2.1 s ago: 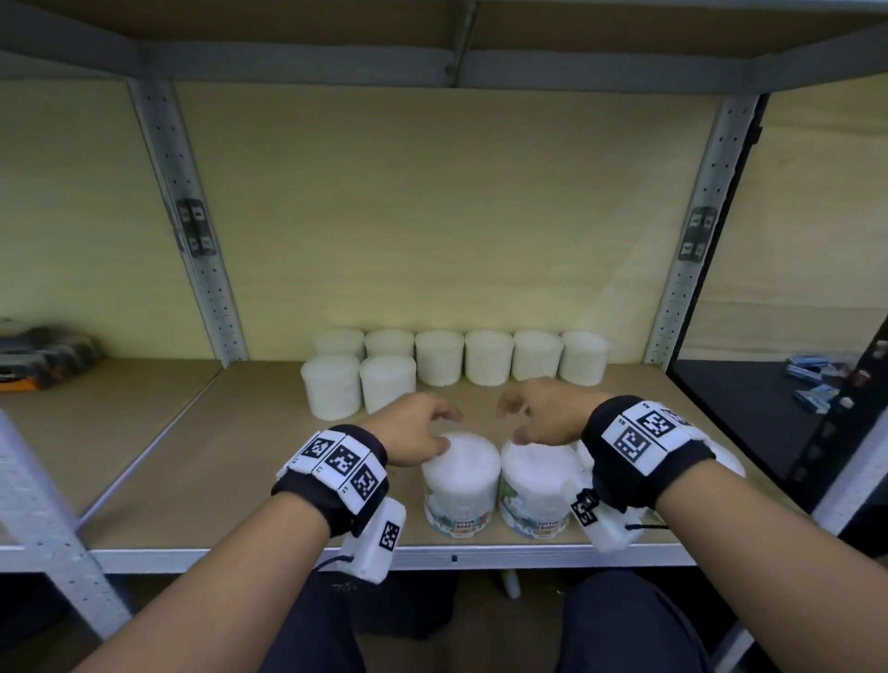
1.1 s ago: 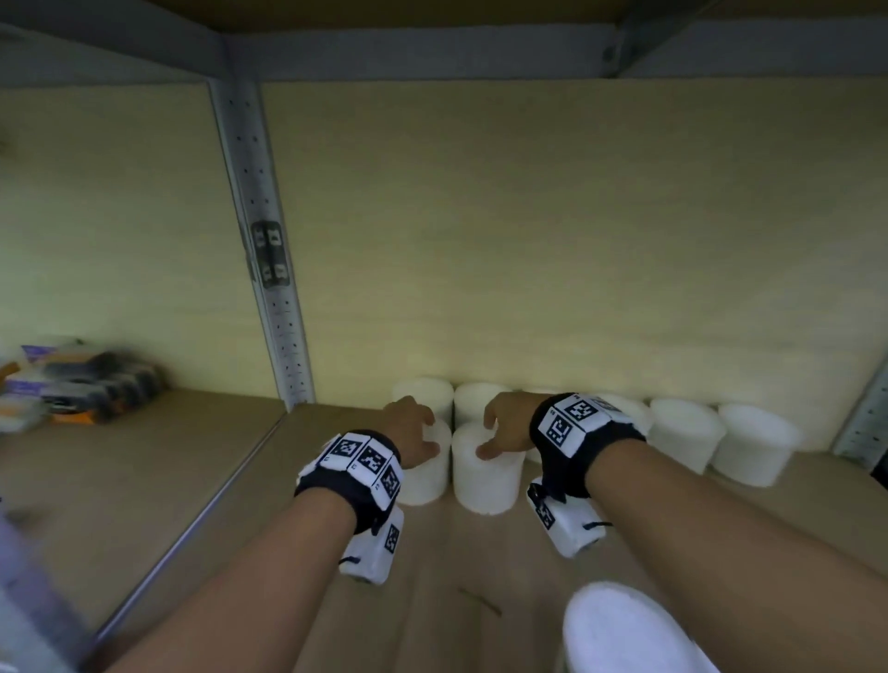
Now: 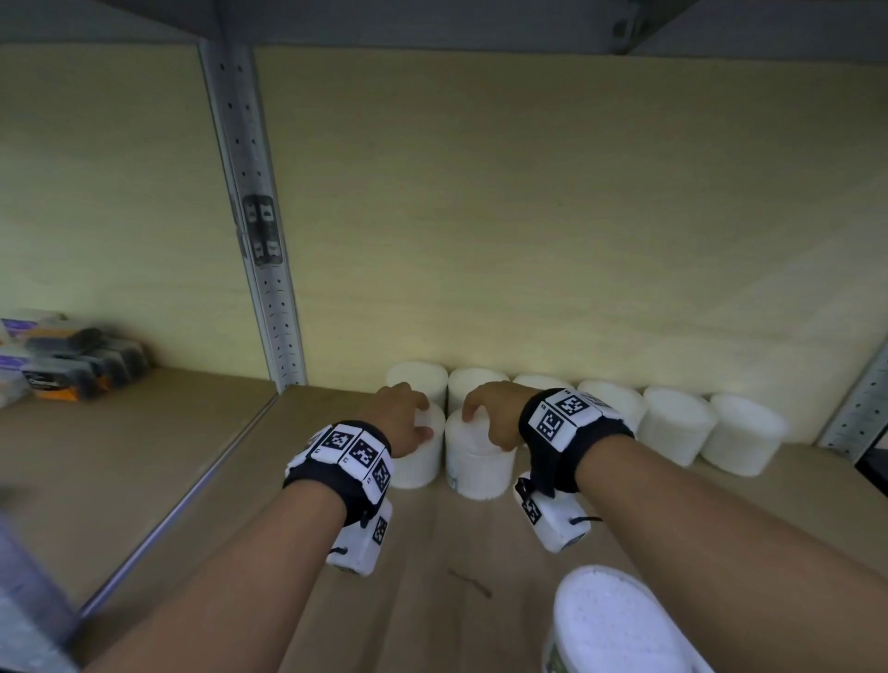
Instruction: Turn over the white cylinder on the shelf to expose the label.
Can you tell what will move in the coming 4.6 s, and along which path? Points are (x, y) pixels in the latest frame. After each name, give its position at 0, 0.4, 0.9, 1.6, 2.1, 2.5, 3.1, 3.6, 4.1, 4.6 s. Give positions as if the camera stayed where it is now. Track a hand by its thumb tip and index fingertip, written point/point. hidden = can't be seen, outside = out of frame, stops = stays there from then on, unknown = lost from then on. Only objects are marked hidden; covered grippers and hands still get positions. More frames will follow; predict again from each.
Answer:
left hand: (432, 425)/(426, 396) (433, 427)/(425, 398) (432, 427)/(426, 398) (431, 427)/(424, 399) (431, 427)/(424, 400) (431, 427)/(423, 398) (430, 427)/(424, 399) (397, 431)/(436, 413) (429, 425)/(407, 399) (401, 431)/(432, 403)
right hand: (501, 431)/(467, 413) (459, 443)/(480, 410) (463, 445)/(477, 409) (457, 430)/(477, 404) (466, 445)/(475, 408) (488, 447)/(462, 414) stops

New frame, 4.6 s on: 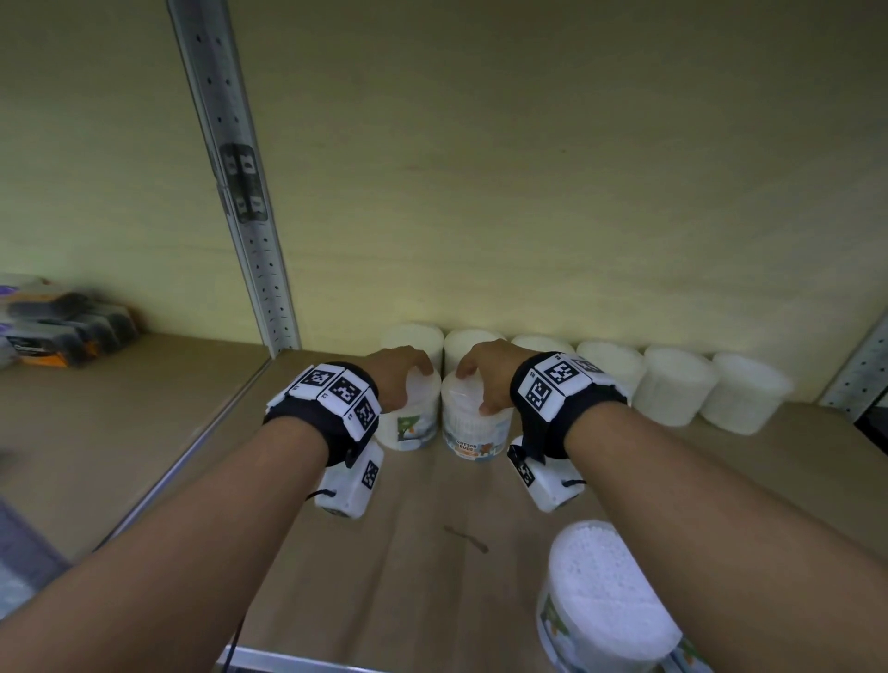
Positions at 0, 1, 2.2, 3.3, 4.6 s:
white cylindrical tub with label: (411, 412) (409, 412) (395, 451) (371, 593) hidden
white cylindrical tub with label: (475, 418) (474, 417) (468, 458) (486, 619) hidden
left hand: (395, 392)/(427, 365) (394, 391)/(430, 370) (375, 427)/(420, 397) (354, 564)/(409, 508) (711, 368)/(696, 344)
right hand: (481, 407)/(462, 366) (480, 407)/(461, 365) (476, 446)/(459, 400) (505, 620)/(456, 528) (784, 374)/(782, 369)

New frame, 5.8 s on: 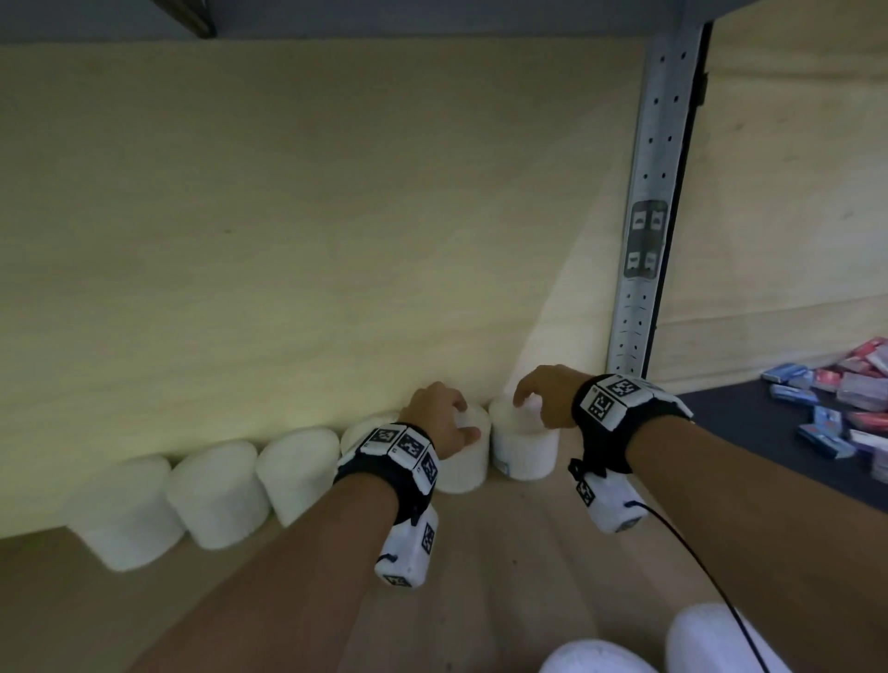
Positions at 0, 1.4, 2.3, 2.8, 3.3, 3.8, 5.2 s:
left hand: (477, 430)/(460, 409) (476, 428)/(462, 407) (475, 429)/(462, 408) (476, 430)/(463, 409) (448, 435)/(478, 414) (481, 423)/(452, 404) (463, 425)/(464, 398)
right hand: (545, 411)/(518, 399) (510, 408)/(519, 388) (534, 425)/(499, 398) stops

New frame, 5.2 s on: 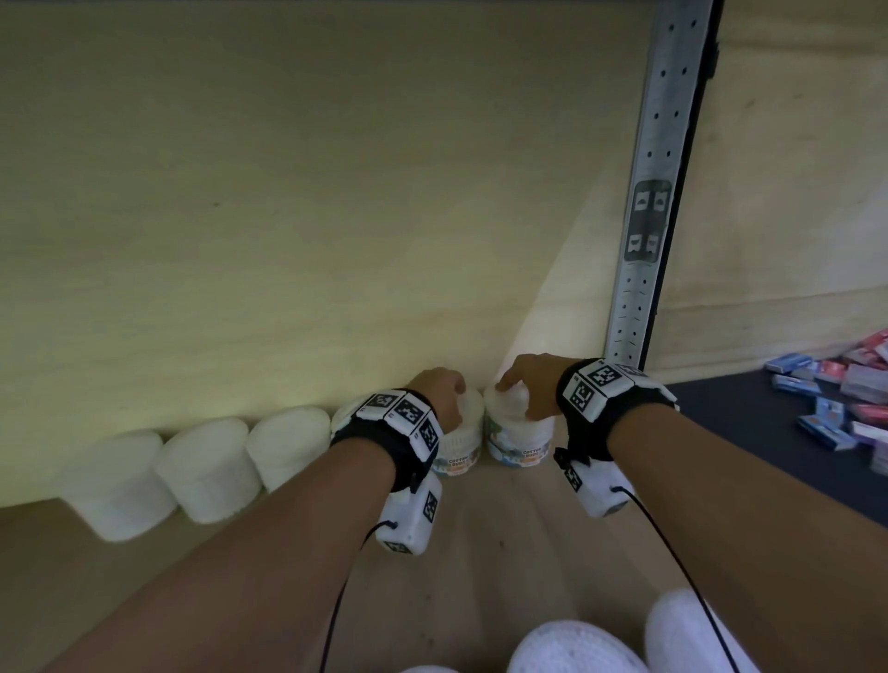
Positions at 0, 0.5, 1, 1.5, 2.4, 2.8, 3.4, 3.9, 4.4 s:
white cylindrical tub with label: (519, 427) (523, 434) (576, 509) (623, 565) (634, 567) hidden hidden hidden hidden
white cylindrical tub with label: (459, 436) (459, 443) (492, 516) (532, 562) (520, 562) (503, 590) stops
white cylindrical tub with label: (347, 413) (347, 413) (347, 413) (347, 413) (347, 413) (347, 413) (355, 450) stops
white cylindrical tub with label: (290, 444) (290, 444) (290, 444) (290, 444) (290, 444) (295, 452) (303, 464) stops
left hand: (455, 407)/(458, 381) (461, 423)/(463, 392) (498, 501)/(492, 448) (521, 562)/(528, 501) (504, 536)/(511, 482) (344, 454)/(346, 415) (307, 430)/(301, 409) stops
right hand: (525, 407)/(498, 380) (531, 417)/(502, 385) (591, 495)/(545, 441) (649, 587)/(584, 506) (612, 530)/(571, 498) (447, 433)/(444, 414) (344, 429)/(375, 404) (347, 427)/(368, 396) (350, 428)/(366, 401)

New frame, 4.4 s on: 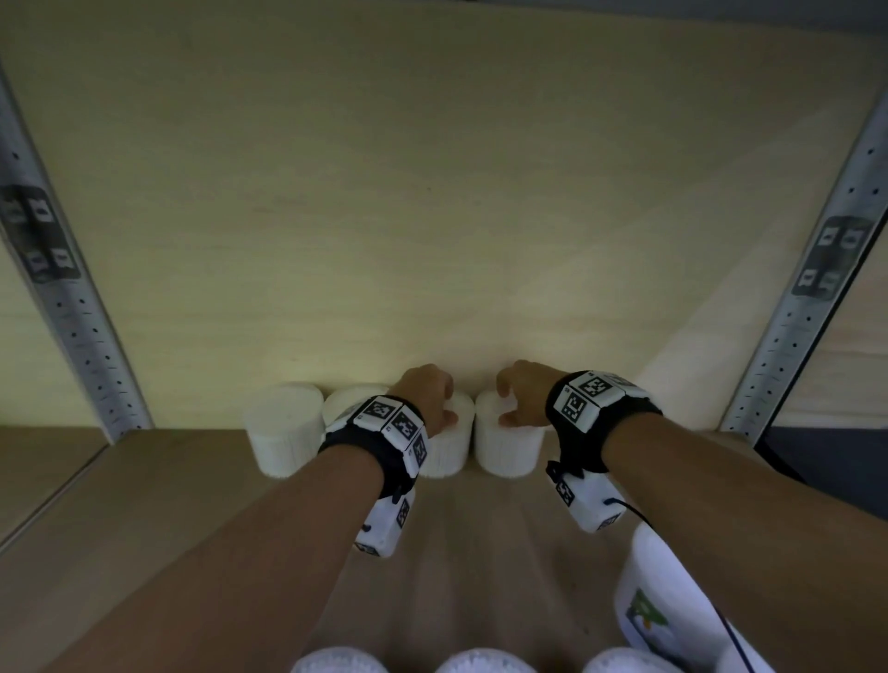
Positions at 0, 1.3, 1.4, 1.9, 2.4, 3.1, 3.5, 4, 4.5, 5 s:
left hand: (456, 408)/(446, 388) (456, 409)/(446, 390) (456, 409)/(447, 390) (456, 411)/(447, 392) (454, 410)/(446, 393) (453, 413)/(449, 393) (427, 405)/(463, 407) (463, 411)/(436, 389) (426, 409)/(463, 397) (467, 415)/(440, 391)
right hand: (497, 414)/(505, 391) (499, 414)/(508, 391) (510, 414)/(499, 388) (487, 401)/(519, 385) (500, 417)/(500, 383) (513, 415)/(492, 386) stops

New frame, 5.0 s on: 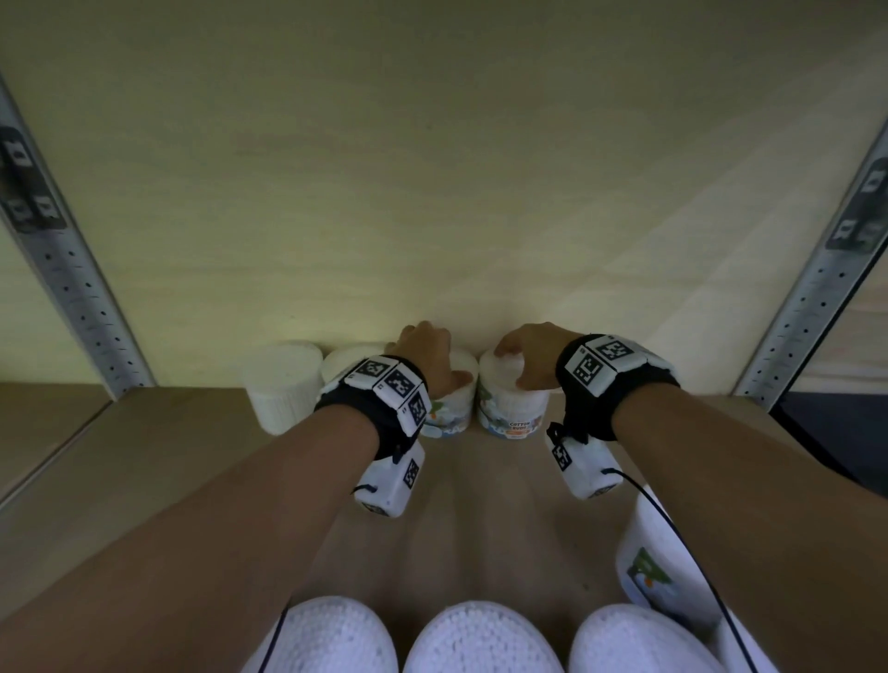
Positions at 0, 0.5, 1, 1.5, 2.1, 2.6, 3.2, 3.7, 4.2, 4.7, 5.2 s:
white cylindrical tub with label: (512, 398) (511, 399) (515, 409) (529, 479) (544, 518) (563, 541) (569, 548) stops
white cylindrical tub with label: (448, 401) (441, 399) (441, 409) (447, 471) (466, 527) (471, 550) (463, 548) stops
white cylindrical tub with label: (347, 359) (347, 359) (347, 359) (347, 359) (347, 359) (347, 359) (347, 359) (347, 359) (350, 394) stops
left hand: (470, 374)/(443, 350) (434, 383)/(462, 359) (444, 392)/(466, 369) (446, 462)/(465, 421) (453, 538)/(504, 488) (459, 582)/(496, 507) (382, 453)/(393, 418) (296, 376)/(300, 348) (296, 365)/(296, 342) stops
right hand: (518, 374)/(498, 348) (518, 375)/(497, 348) (517, 381)/(507, 360) (530, 452)/(521, 425) (536, 511)/(524, 451) (561, 557)/(540, 481) (528, 452)/(530, 433) (390, 364)/(396, 353) (343, 373)/(373, 352) (351, 373)/(365, 351) (360, 360)/(338, 354)

